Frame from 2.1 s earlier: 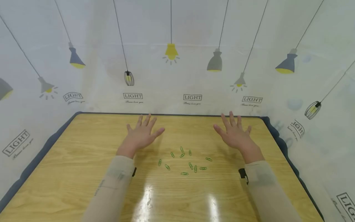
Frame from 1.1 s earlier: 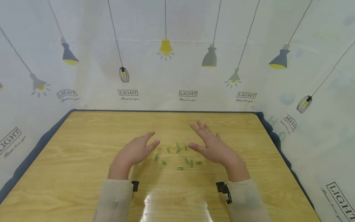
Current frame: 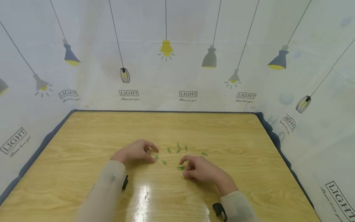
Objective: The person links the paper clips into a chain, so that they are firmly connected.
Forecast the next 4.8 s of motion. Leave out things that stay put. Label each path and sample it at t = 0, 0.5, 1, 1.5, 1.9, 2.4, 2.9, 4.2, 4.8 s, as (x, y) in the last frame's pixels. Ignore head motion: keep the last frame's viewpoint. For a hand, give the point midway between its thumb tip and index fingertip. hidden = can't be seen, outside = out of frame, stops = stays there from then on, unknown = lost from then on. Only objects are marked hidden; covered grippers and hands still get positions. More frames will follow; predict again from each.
green paper clip: (156, 158) (156, 157) (157, 158) (157, 159) (164, 150) (172, 147) (174, 145) (176, 144) (177, 145)
green paper clip: (181, 168) (181, 168) (180, 169) (180, 171) (181, 157) (180, 147) stops
left hand: (159, 154) (159, 155) (158, 155) (157, 157) (163, 148) (170, 144) (173, 141) (175, 140) (176, 141)
right hand: (182, 167) (181, 167) (181, 168) (183, 170) (184, 156) (182, 145) stops

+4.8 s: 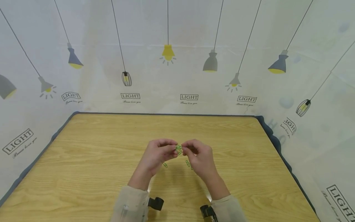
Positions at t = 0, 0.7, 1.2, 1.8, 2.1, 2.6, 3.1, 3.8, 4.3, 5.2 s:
green paper clip: (181, 147) (182, 145) (182, 145) (182, 146) (182, 145) (181, 145) (181, 142) (183, 143) (182, 140) (180, 139)
green paper clip: (206, 157) (206, 157) (206, 157) (206, 157) (206, 157) (206, 157) (206, 157) (206, 157) (204, 157) (195, 150)
right hand: (183, 146) (184, 144) (184, 145) (184, 145) (184, 145) (194, 136) (203, 147) (204, 154) (205, 155) (191, 149)

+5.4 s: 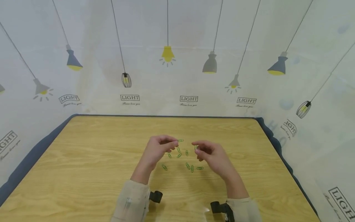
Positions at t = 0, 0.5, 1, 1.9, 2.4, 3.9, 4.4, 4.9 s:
green paper clip: (195, 148) (191, 140) (187, 140) (185, 142) (185, 143) (188, 145) (190, 144) (187, 145)
left hand: (179, 140) (179, 140) (180, 141) (181, 142) (181, 142) (182, 142) (182, 146) (187, 146)
right hand: (193, 146) (193, 140) (189, 140) (186, 141) (187, 142) stops

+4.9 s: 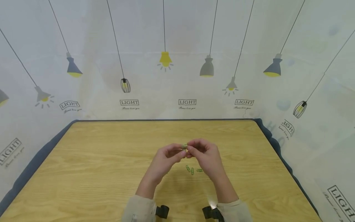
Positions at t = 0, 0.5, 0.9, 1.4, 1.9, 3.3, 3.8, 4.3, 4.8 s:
green paper clip: (200, 170) (200, 170) (200, 170) (200, 170) (200, 170) (200, 171) (204, 166) (207, 157) (200, 144)
right hand: (187, 145) (187, 146) (185, 147) (185, 146) (195, 143) (202, 169) (205, 164) (207, 155) (201, 143)

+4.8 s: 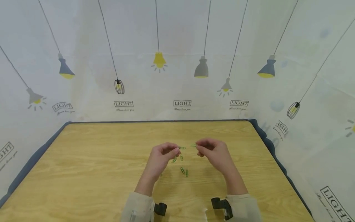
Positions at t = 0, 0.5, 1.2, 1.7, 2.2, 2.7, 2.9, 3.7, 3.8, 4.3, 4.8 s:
green paper clip: (194, 146) (183, 146) (182, 150) (180, 151) (181, 150) (182, 152) (182, 152) (185, 152) (185, 152) (182, 149) (180, 150)
right hand: (196, 144) (186, 145) (185, 147) (183, 149) (184, 149) (184, 150) (184, 150) (188, 150) (188, 149) (185, 148) (182, 149)

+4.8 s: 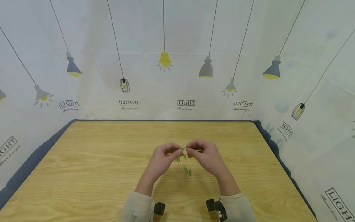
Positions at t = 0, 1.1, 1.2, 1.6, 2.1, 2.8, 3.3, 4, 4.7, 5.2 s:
green paper clip: (190, 172) (190, 172) (190, 172) (190, 171) (191, 172) (192, 165) (191, 154) (190, 150) (186, 150) (187, 150)
right hand: (187, 148) (189, 167) (189, 168) (190, 169) (191, 170) (194, 161) (192, 153) (191, 147) (187, 148) (188, 149)

